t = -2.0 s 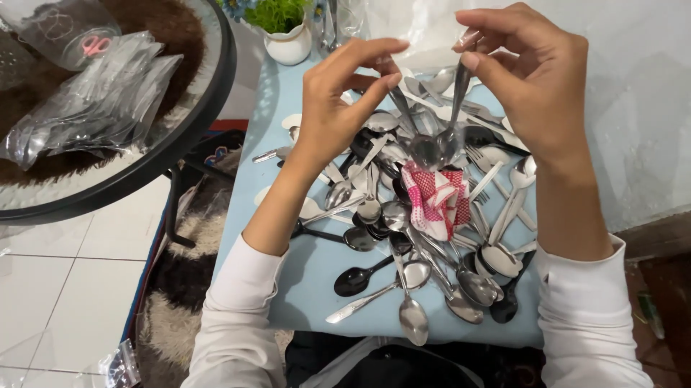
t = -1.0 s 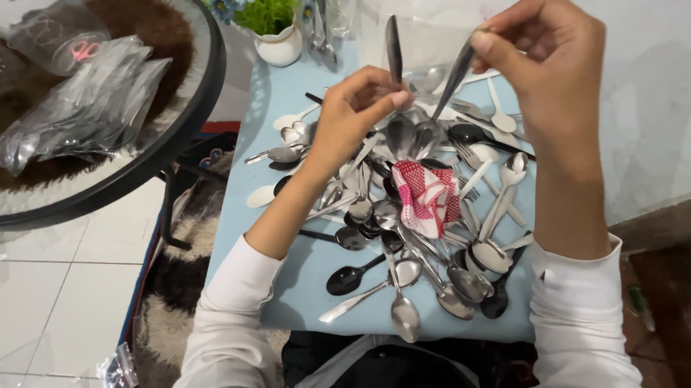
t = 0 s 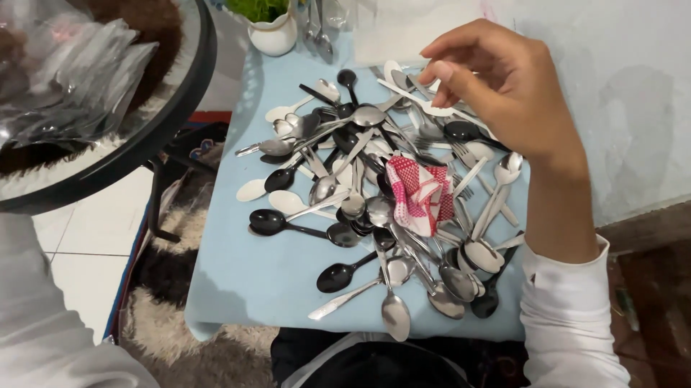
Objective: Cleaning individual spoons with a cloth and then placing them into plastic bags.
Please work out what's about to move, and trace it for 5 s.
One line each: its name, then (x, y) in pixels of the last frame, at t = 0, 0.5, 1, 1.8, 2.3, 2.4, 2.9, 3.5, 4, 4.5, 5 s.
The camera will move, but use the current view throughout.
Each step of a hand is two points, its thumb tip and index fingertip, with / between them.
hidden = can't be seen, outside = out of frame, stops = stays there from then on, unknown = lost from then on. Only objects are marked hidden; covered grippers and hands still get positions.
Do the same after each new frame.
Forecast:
red and white checkered cloth: (419, 194) (419, 194) (417, 199) (350, 179) (346, 161) (338, 161) (343, 168) (348, 168) (347, 170) (350, 173) (346, 167)
black plastic spoon: (476, 136) (476, 136) (476, 136) (476, 136) (476, 136) (476, 136) (476, 136) (454, 128) (465, 121) (453, 103) (402, 116)
right hand: (437, 67)/(427, 58) (411, 103)/(405, 106) (392, 177)/(408, 166) (368, 153)/(343, 149) (334, 214)/(319, 180) (338, 209)/(322, 178) (440, 97)/(440, 102) (462, 132)/(462, 129) (477, 122)/(475, 112) (452, 116)/(462, 112) (473, 136)/(471, 127)

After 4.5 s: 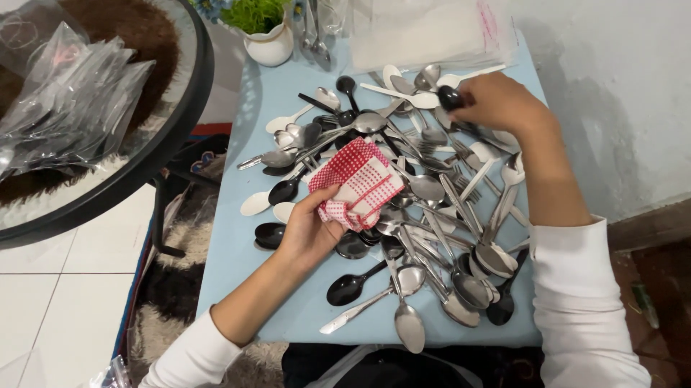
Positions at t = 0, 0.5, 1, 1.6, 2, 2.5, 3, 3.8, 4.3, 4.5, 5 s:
red and white checkered cloth: (356, 184) (353, 180) (359, 185) (361, 188) (358, 184) (366, 188) (372, 185) (380, 184) stops
stainless steel spoon: hidden (459, 93) (451, 90) (454, 53) (410, 92) (390, 205) (397, 198) (400, 203) stops
black plastic spoon: (462, 112) (416, 127) stops
left hand: (334, 184)/(350, 178) (329, 177)/(348, 171) (333, 183)/(353, 178) (340, 191)/(358, 181) (337, 192)/(353, 178) (341, 200)/(359, 181) (387, 210)/(381, 182) (403, 207)/(386, 175) (382, 188)/(377, 169) (382, 189)/(374, 163) (392, 195)/(379, 179)
right hand: (458, 121)/(467, 117) (478, 139)/(476, 130) (460, 89)/(464, 90) (447, 57)/(442, 57) (435, 60)/(394, 76) (408, 213)/(390, 211) (411, 210)/(400, 216) (416, 217)/(403, 224) (417, 217)/(402, 225) (420, 216)/(405, 219) (414, 225)/(400, 232)

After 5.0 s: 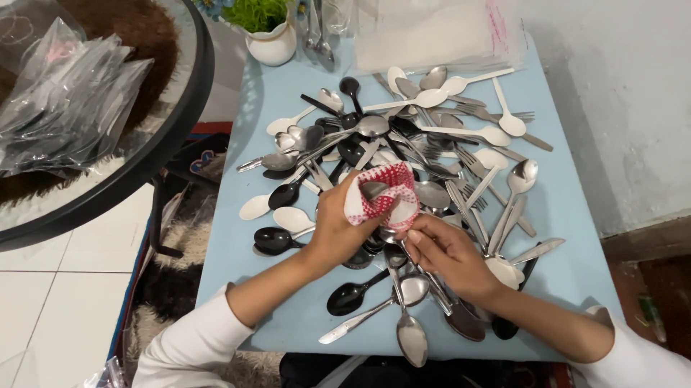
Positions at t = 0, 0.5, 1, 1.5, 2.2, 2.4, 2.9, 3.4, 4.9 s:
red and white checkered cloth: (381, 195) (371, 181) (373, 189) (378, 195) (383, 208) (374, 196) (383, 216) (372, 212) (380, 208)
stainless steel spoon: (401, 214) (403, 216) (404, 215) (406, 218) (418, 205) (426, 196) (400, 221) stops
left hand: (393, 204)/(380, 186) (381, 190)/(373, 176) (382, 194)/(375, 176) (389, 201)/(380, 183) (403, 232)/(399, 190) (384, 202)/(377, 178) (407, 233)/(394, 208) (390, 212)/(386, 213) (404, 219)/(394, 201)
right hand: (415, 233)/(400, 241) (418, 231)/(404, 238) (419, 230)/(406, 237) (418, 229)/(407, 238) (432, 219)/(425, 216) (444, 208)/(434, 205) (423, 239)/(417, 240) (419, 239)/(412, 242) (410, 236)/(408, 245)

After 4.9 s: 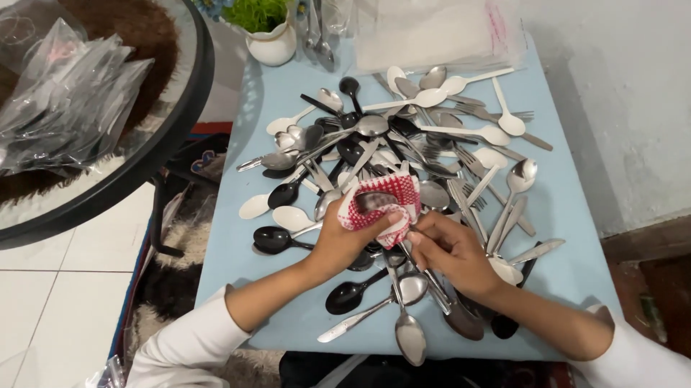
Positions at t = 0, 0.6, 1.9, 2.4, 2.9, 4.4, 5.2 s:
red and white checkered cloth: (380, 208) (358, 193) (368, 200) (367, 197) (367, 197) (350, 187) (356, 197)
stainless steel spoon: (402, 221) (394, 223) (397, 226) (397, 224) (399, 220) (388, 222) (387, 217)
left hand: (403, 219)/(394, 200) (382, 196)/(366, 179) (398, 208)/(384, 192) (388, 208)/(379, 192) (375, 201)/(366, 190) (375, 189)/(363, 179) (385, 198)/(371, 178)
right hand: (410, 236)/(408, 245) (412, 244)/(401, 250) (416, 241)/(398, 243) (417, 242)/(402, 237) (420, 238)/(406, 238) (411, 245)/(396, 247) (411, 238)/(418, 266)

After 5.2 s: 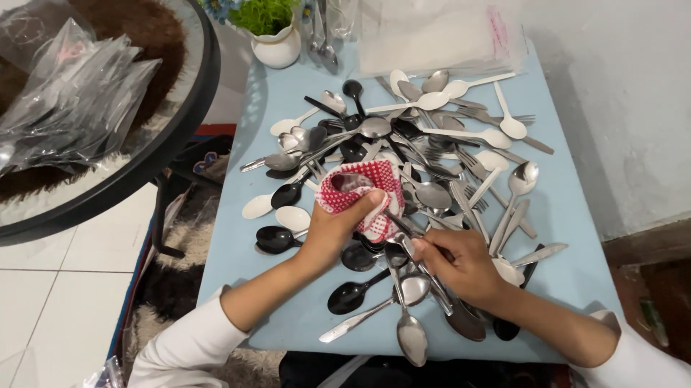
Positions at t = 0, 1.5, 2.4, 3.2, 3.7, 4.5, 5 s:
red and white checkered cloth: (362, 196) (372, 211) (386, 224) (403, 252) (418, 266) (386, 215) (384, 210)
stainless steel spoon: (392, 217) (392, 219) (383, 209) (391, 212) (436, 217) (407, 229) (406, 226)
left hand: (390, 197)/(377, 178) (407, 219)/(390, 194) (412, 230)/(407, 219) (428, 268)/(421, 249) (434, 277)/(427, 261) (413, 227)/(398, 204) (403, 218)/(393, 203)
right hand: (416, 238)/(422, 266) (411, 244)/(422, 273) (408, 257)/(416, 270) (418, 275)/(420, 236) (429, 236)/(413, 233) (420, 239)/(410, 263) (420, 236)/(412, 261)

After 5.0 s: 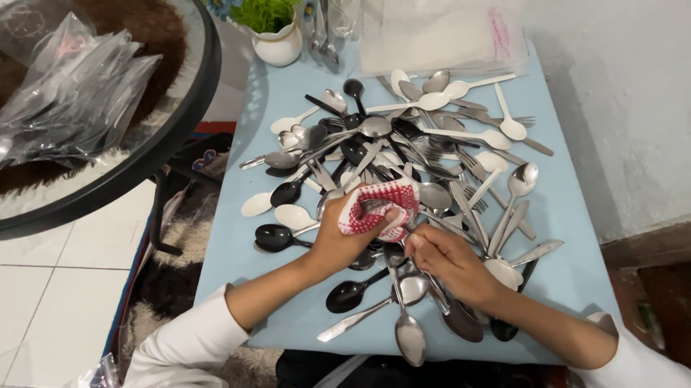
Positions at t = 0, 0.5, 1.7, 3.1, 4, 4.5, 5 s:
red and white checkered cloth: (380, 209) (370, 199) (381, 204) (379, 202) (379, 211) (377, 207) (360, 186)
stainless steel spoon: (403, 224) (403, 220) (403, 224) (401, 221) (410, 222) (408, 221) (445, 200)
left hand: (399, 217)/(390, 201) (385, 209)/(379, 189) (406, 216)/(395, 204) (400, 215)/(393, 200) (387, 217)/(388, 199) (394, 210)/(383, 202) (385, 197)/(378, 177)
right hand: (417, 235)/(409, 259) (419, 232)/(412, 255) (413, 238)/(408, 261) (416, 236)/(411, 261) (421, 232)/(424, 255) (418, 233)/(418, 250) (457, 193)/(438, 203)

